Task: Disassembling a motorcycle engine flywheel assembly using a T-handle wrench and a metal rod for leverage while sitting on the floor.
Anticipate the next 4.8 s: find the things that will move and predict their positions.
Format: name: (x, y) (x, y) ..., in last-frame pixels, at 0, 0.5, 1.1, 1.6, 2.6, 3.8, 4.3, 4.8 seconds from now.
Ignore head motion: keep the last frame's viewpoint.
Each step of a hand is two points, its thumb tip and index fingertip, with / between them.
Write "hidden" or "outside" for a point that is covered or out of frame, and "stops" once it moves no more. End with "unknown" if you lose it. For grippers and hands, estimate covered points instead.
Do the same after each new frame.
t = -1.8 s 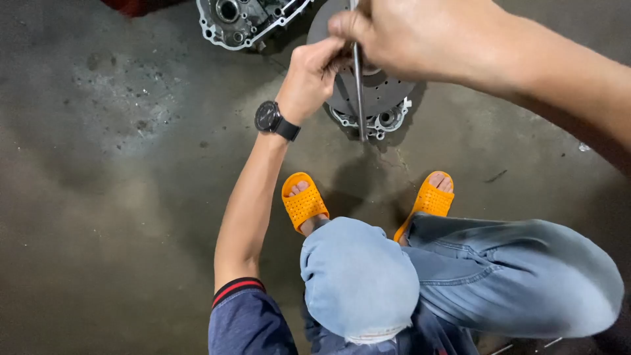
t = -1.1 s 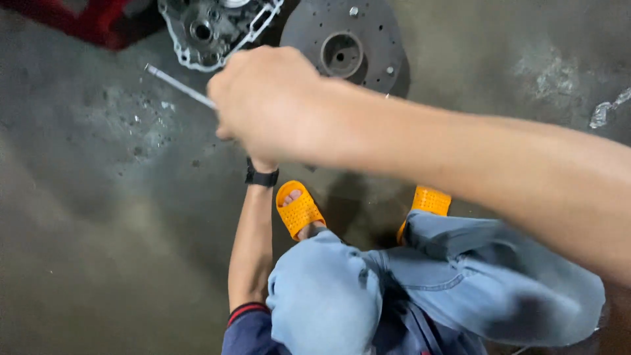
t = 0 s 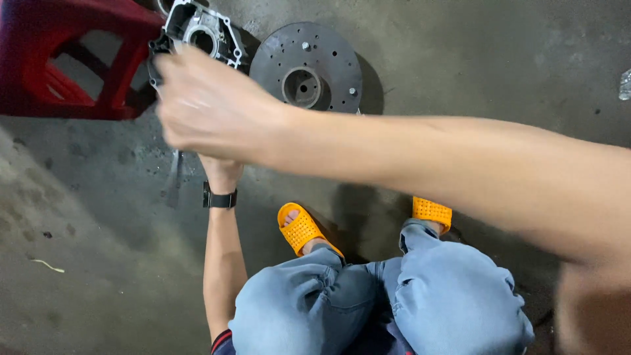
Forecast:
T-handle socket wrench: (192, 133) (181, 133) (211, 131) (214, 111) (200, 241) (218, 221) stops
silver hex bolt: hidden hidden hidden hidden hidden (283, 158) (294, 170) (233, 164)
left hand: (317, 272)/(321, 278) (379, 264)/(366, 221) (223, 141)/(214, 128) (204, 137)/(196, 126) (208, 260)/(210, 260) (247, 217)/(243, 212) (288, 174)/(286, 167) (241, 165)/(241, 157)
right hand: (193, 123)/(177, 111) (183, 155)/(133, 126) (131, 177)/(43, 131) (203, 90)/(169, 20) (244, 139)/(237, 133) (290, 162)/(285, 149) (309, 177)/(307, 167) (321, 21)/(310, 27)

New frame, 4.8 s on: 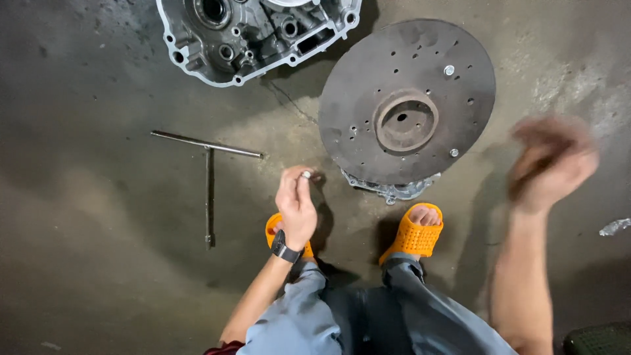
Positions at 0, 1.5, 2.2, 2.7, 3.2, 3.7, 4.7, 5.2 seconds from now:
T-handle socket wrench: (210, 179) (210, 179) (210, 179) (210, 179) (218, 174) (195, 158) (497, 155) (440, 151)
silver hex bolt: (307, 176) (370, 215) (376, 159) (369, 154) (363, 150) (357, 145) stops
left hand: (312, 180)/(318, 171) (365, 215)/(366, 213) (334, 202)/(339, 195) (298, 216)/(303, 211) (224, 197)/(211, 194) (207, 199)/(197, 201) (506, 162)/(555, 171) (471, 148)/(494, 143)
right hand: (559, 147)/(531, 127) (394, 219)/(398, 208) (377, 157)/(376, 151) (364, 130)/(368, 133) (346, 130)/(374, 125) (359, 216)/(358, 211) unknown

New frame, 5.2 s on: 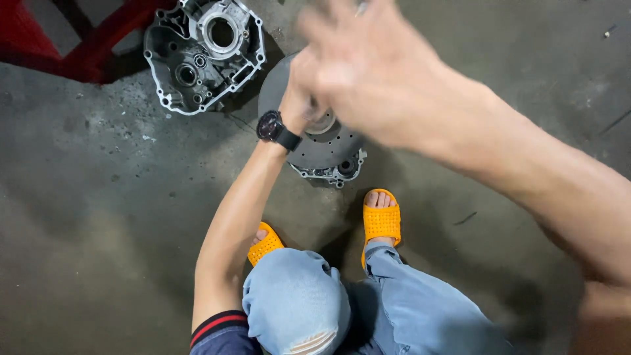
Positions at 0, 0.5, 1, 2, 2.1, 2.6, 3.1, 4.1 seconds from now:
T-handle socket wrench: (320, 84) (368, 57) (284, 120) (295, 118) (282, 120) (272, 117) (279, 152) (294, 142)
left hand: (336, 75)/(346, 67) (357, 73)/(367, 41) (284, 115)/(282, 112) (291, 125)/(296, 113) (290, 130)/(293, 122) (288, 131)/(284, 113) (284, 174)/(292, 148) (307, 277)/(304, 252)
right hand: (335, 93)/(318, 83) (315, 121)/(303, 60) (251, 94)/(263, 35) (287, 182)/(312, 165) (269, 166)/(273, 148) (255, 135)/(258, 105) (264, 170)/(289, 138) (274, 204)/(281, 206)

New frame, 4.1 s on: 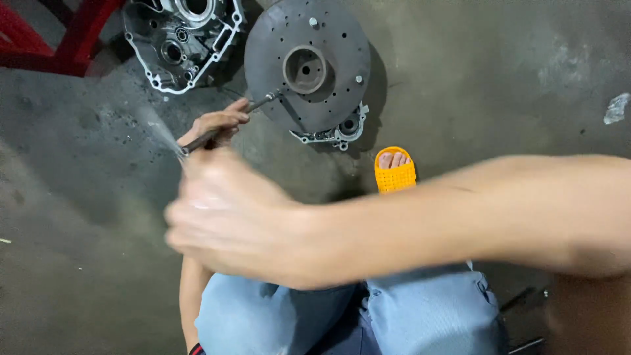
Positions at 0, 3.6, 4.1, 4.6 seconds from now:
T-handle socket wrench: (209, 136) (282, 98) (286, 100) (255, 59)
left hand: (262, 278)/(258, 250) (320, 56)/(277, 66) (326, 72)/(306, 62) (150, 97)/(101, 112)

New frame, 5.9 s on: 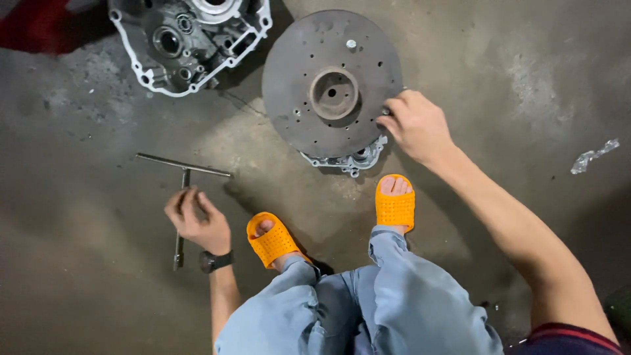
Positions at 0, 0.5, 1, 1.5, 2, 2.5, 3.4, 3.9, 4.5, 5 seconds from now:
silver hex bolt: (413, 95) (427, 63) (427, 63) (427, 63) (427, 63) (427, 63) (399, 89) (363, 193) (356, 204) (323, 170)
left hand: (199, 190)/(194, 187) (281, 129)/(280, 123) (286, 130)/(283, 128) (286, 132)/(278, 123) (283, 132)/(278, 125) (286, 127)/(280, 119) (273, 161)/(269, 159) (355, 215)/(349, 208) (351, 220)/(344, 210) (313, 190)/(312, 191)
right hand: (377, 118)/(390, 105) (397, 115)/(395, 113) (388, 108)/(391, 100) (391, 106)/(391, 94) (390, 104)/(391, 92) (389, 99)/(391, 88) (398, 91)/(406, 78) (374, 209)/(384, 191) (370, 215)/(376, 210) (333, 172)/(330, 166)

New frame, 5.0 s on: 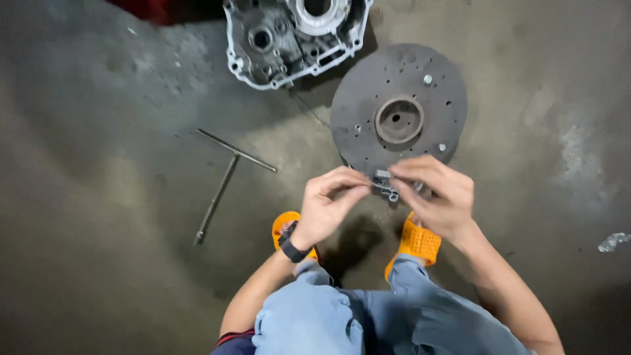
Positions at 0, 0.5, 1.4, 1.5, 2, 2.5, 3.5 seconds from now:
T-handle socket wrench: (223, 185) (223, 185) (184, 189) (227, 172) (337, 148) (297, 151) (325, 184)
silver hex bolt: (384, 175) (359, 130) (360, 128) (360, 128) hidden hidden hidden
left hand: (369, 189)/(369, 189) (225, 188)/(212, 182) (222, 180)/(224, 182) (257, 172)/(252, 159) (339, 155)/(354, 142) (320, 157)/(320, 149) (350, 168)/(355, 147)
right hand: (394, 178)/(395, 171) (363, 130)/(363, 127) (368, 123)/(367, 120) (376, 125)/(369, 117) (359, 176)/(309, 158) (317, 180)/(273, 164) (353, 201)/(329, 191)

